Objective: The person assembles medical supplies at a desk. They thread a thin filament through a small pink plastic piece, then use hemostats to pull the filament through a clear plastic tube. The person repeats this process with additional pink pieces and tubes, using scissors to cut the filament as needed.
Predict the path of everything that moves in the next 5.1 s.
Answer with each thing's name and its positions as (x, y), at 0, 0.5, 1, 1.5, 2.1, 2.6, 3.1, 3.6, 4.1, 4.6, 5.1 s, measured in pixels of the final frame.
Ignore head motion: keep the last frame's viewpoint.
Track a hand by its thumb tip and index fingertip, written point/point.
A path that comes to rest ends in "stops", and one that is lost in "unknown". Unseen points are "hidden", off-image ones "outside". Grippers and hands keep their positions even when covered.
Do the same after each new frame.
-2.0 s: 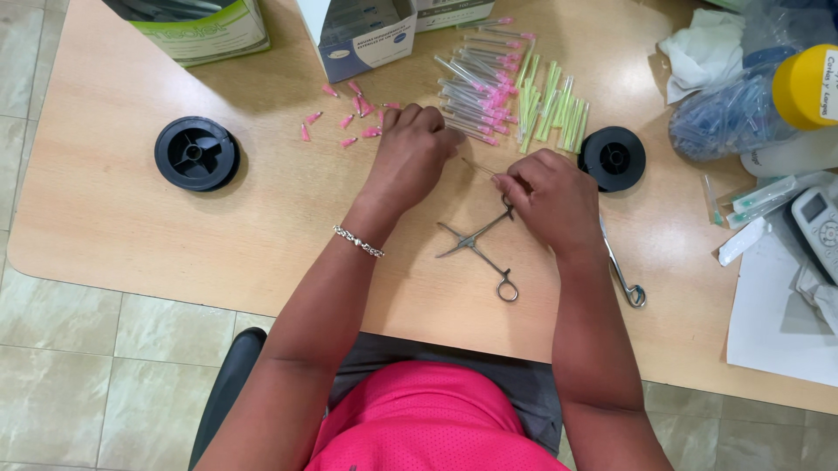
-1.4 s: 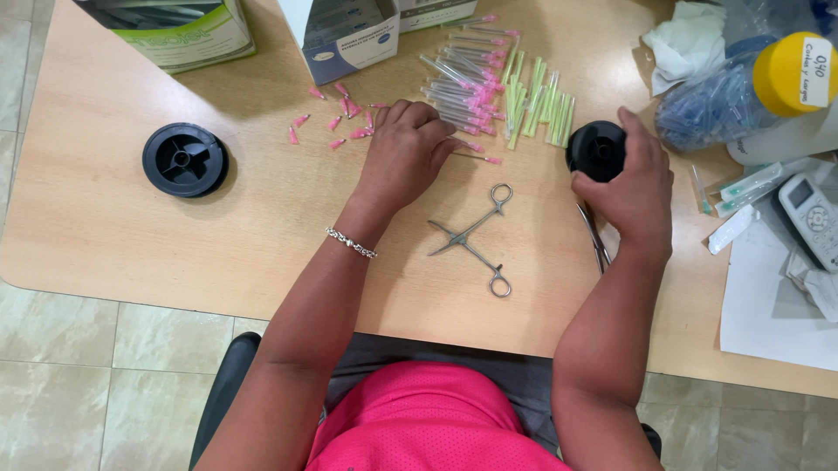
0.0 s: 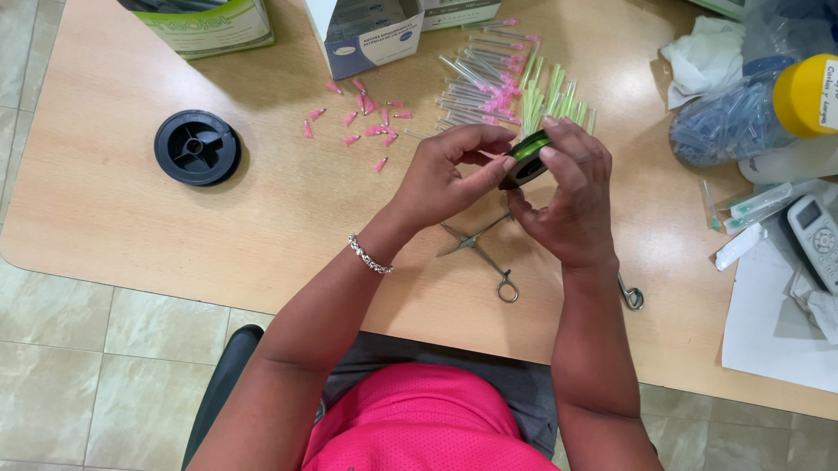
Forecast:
black spool of green filament: (528, 160) (529, 150) (555, 154) (537, 171) (547, 168) (602, 150) (658, 157) (714, 148) (731, 143) (745, 138) (688, 142)
length of thin green filament: hidden hidden hidden hidden hidden (487, 109) (425, 84) (323, 69) (323, 101) (345, 132) hidden
left hand: (511, 160)/(514, 134) (497, 154)/(506, 145) (471, 122)/(485, 123) (485, 150)/(500, 118) (500, 164)/(499, 152) (420, 93)/(417, 81) (286, 20)/outside outside outside (38, 110)/(38, 95) (28, 79)/(6, 62)
right hand: (511, 175)/(544, 149) (503, 184)/(580, 120) (557, 164)/(591, 128) (529, 186)/(562, 171) (549, 188)/(580, 160) (599, 164)/(639, 141) (644, 172)/(701, 129) (685, 168)/(698, 144) (687, 149)/(717, 147) (703, 152)/(722, 137) (652, 157)/(680, 139)

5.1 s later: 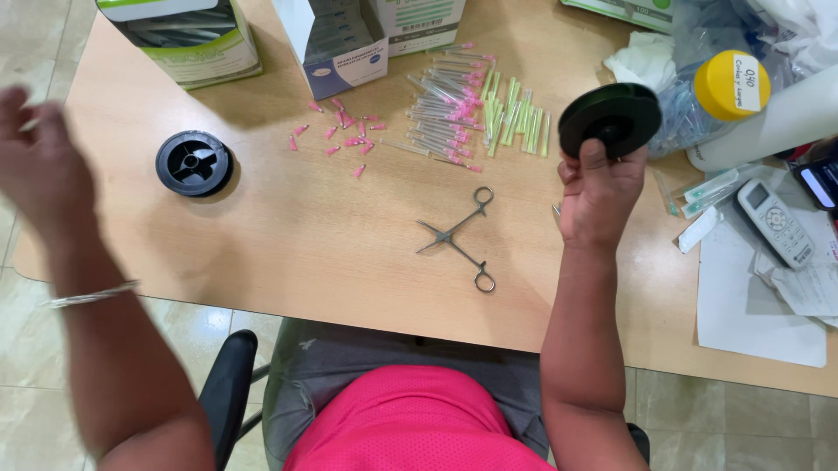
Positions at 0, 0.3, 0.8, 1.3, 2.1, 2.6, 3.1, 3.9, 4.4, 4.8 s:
black spool of green filament: (609, 122) (574, 144) (582, 142) (589, 166) (568, 167) stops
steel scissors: (557, 213) (557, 213) (557, 213) (557, 213) (587, 245) (572, 186) (560, 173) (555, 220) (580, 221) (606, 232)
length of thin green filament: hidden hidden hidden hidden hidden hidden hidden (542, 174) (535, 151) (512, 152)
left hand: (47, 105)/(29, 92) (510, 158)/(506, 128) (545, 164)/(547, 159) (548, 178)/(550, 174) (547, 185)/(548, 180) (552, 180)/(554, 180) (543, 181)/(542, 183) (536, 174)/(537, 175) (533, 139)/(532, 149) (507, 129)/(505, 133)
right hand: (587, 141)/(611, 125) (556, 155)/(586, 152) (570, 152)/(591, 155) (595, 167)/(631, 174) (585, 272)/(590, 259) (566, 214)/(568, 207) (557, 198)/(560, 194) (576, 244)/(538, 242) (552, 264)/(568, 236) (574, 278)/(586, 271)

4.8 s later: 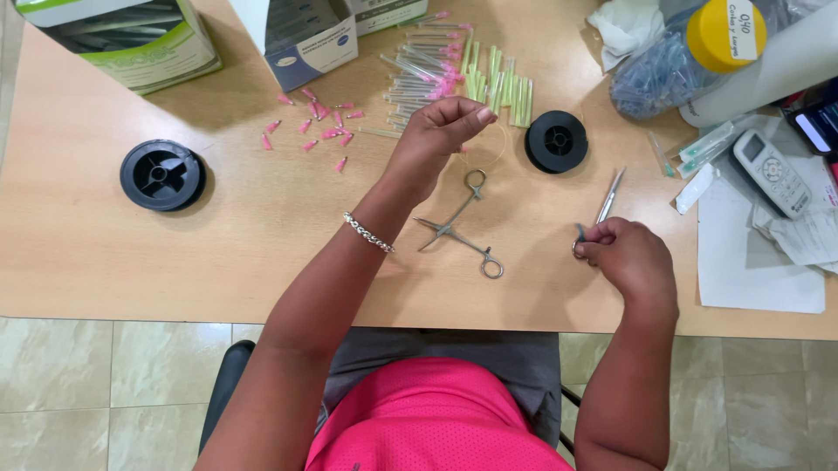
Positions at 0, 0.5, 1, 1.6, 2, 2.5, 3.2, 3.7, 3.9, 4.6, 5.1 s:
steel scissors: (605, 209) (558, 182) stops
needle with pink hub: hidden hidden (454, 150) (444, 104) (433, 116) stops
length of thin green filament: (501, 136) (473, 154) (581, 165) (548, 155) (496, 136) (462, 150) (461, 152) (462, 150) (460, 151) (460, 154) (464, 147)
left hand: (494, 111)/(491, 116) (477, 151)/(478, 152) (450, 137)/(450, 133) (433, 106)/(433, 96) (421, 104)/(420, 85) (420, 104)/(420, 86) (421, 105)/(420, 87) (420, 105)/(419, 87) (421, 104)/(420, 87) (427, 106)/(426, 90) (419, 103)/(417, 81)
right hand: (574, 256)/(586, 248) (471, 161)/(475, 138) (597, 116)/(599, 117) (576, 108)/(576, 106) (496, 128)/(510, 126) (467, 151)/(490, 160) (467, 151)/(492, 160) (467, 151)/(492, 162) (467, 151)/(491, 161) (459, 149)/(484, 146) (466, 149)/(487, 139)

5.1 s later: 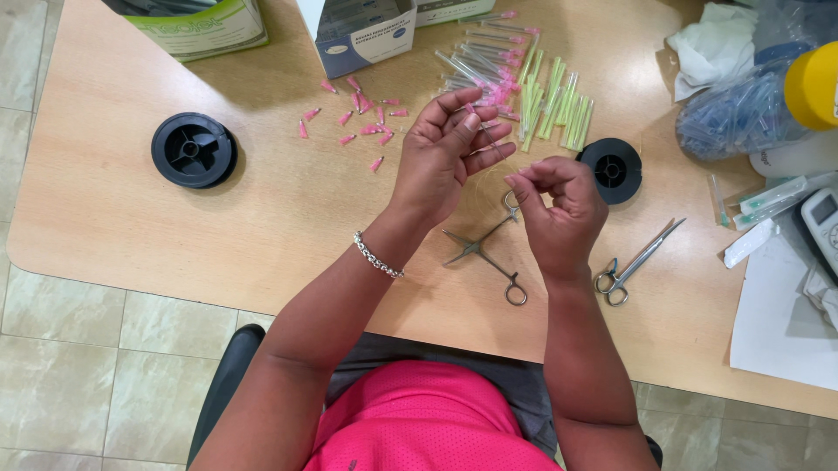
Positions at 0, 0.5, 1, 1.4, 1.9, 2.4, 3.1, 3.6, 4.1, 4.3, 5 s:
needle with pink hub: (483, 128) (479, 128) (478, 127) (477, 126) (506, 172) (519, 201) (513, 200) stops
length of thin green filament: (513, 170) (506, 179) (504, 179) (504, 177) (514, 215) (574, 160) (538, 170) (568, 149) (539, 168) (567, 155) (546, 163)
left hand: (474, 116)/(476, 92) (464, 111)/(460, 80) (472, 117)/(466, 86) (463, 111)/(461, 89) (505, 147)/(512, 129) (528, 189)/(538, 174) (523, 187)/(531, 174) stops
right hand: (515, 172)/(540, 166) (506, 185)/(537, 161) (504, 178)/(522, 176) (509, 177)/(533, 165) (555, 164)/(551, 157) (651, 144)/(638, 144) (544, 164)/(545, 160) (717, 147)/(719, 139) (542, 163)/(546, 159) (609, 139)/(611, 139) (561, 152)/(560, 148)

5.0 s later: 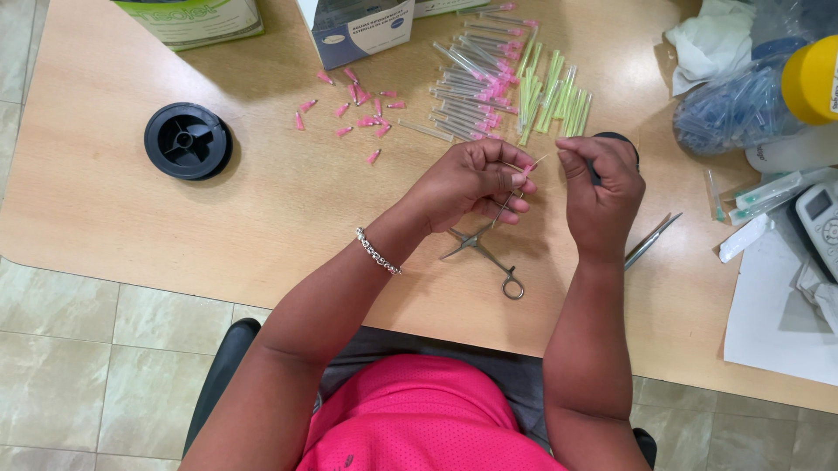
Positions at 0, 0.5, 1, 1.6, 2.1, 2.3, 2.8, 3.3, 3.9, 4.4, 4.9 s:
steel hemostat: (477, 242) (477, 242) (477, 242) (477, 242) (482, 264) (488, 258) (487, 185) (479, 150) (494, 153) stops
needle with pink hub: (512, 192) (514, 192) (508, 174) (495, 137) (496, 119) (495, 113) (492, 104) (494, 104) (508, 106) stops
left hand: (524, 180)/(530, 166) (525, 180)/(531, 166) (514, 159)/(518, 148) (484, 125)/(481, 113) (476, 118)/(469, 106) (475, 114)/(467, 103) (466, 105)/(458, 95) (470, 107)/(461, 101) (480, 109)/(483, 105) (481, 110)/(484, 108) (482, 109)/(485, 114)
right hand: (562, 146)/(561, 142) (569, 141)/(570, 137) (580, 155)/(591, 133) (512, 293)/(500, 235) (517, 285)/(505, 241) (520, 280)/(518, 251) (463, 235)/(463, 218) (454, 197)/(464, 196) (469, 201)/(479, 203) (466, 202)/(480, 202) (462, 198)/(480, 204)

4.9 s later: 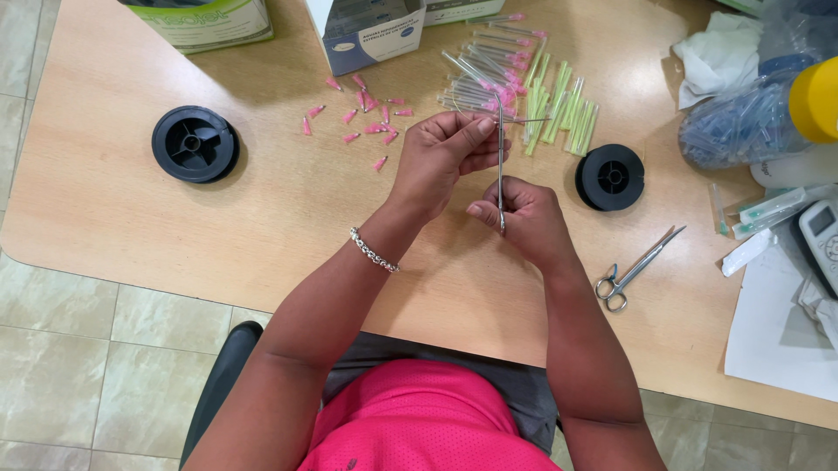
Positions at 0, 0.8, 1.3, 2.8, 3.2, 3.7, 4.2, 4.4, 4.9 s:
steel hemostat: (500, 165) (485, 167) (491, 167) (468, 237) stops
needle with pink hub: (516, 120) (502, 125) (505, 128) (528, 156) (577, 171) (753, 169) (819, 193) (720, 188) (513, 176)
length of thin green filament: hidden hidden hidden hidden (537, 172) (610, 177) hidden hidden hidden
left hand: (491, 119)/(494, 124) (478, 119)/(478, 127) (484, 123)/(485, 131) (508, 144)/(513, 155) (523, 164)/(523, 172) (420, 78)/(425, 82) (178, 31)/(185, 19) (415, 99)/(436, 94) (497, 171)/(499, 155)
right hand: (468, 206)/(486, 213) (458, 206)/(470, 219) (467, 207)/(476, 224) (525, 173)/(536, 160) (556, 168)/(551, 174) (735, 157)/(724, 167) (793, 179)/(780, 186) (618, 146)/(620, 147) (521, 174)/(527, 172)

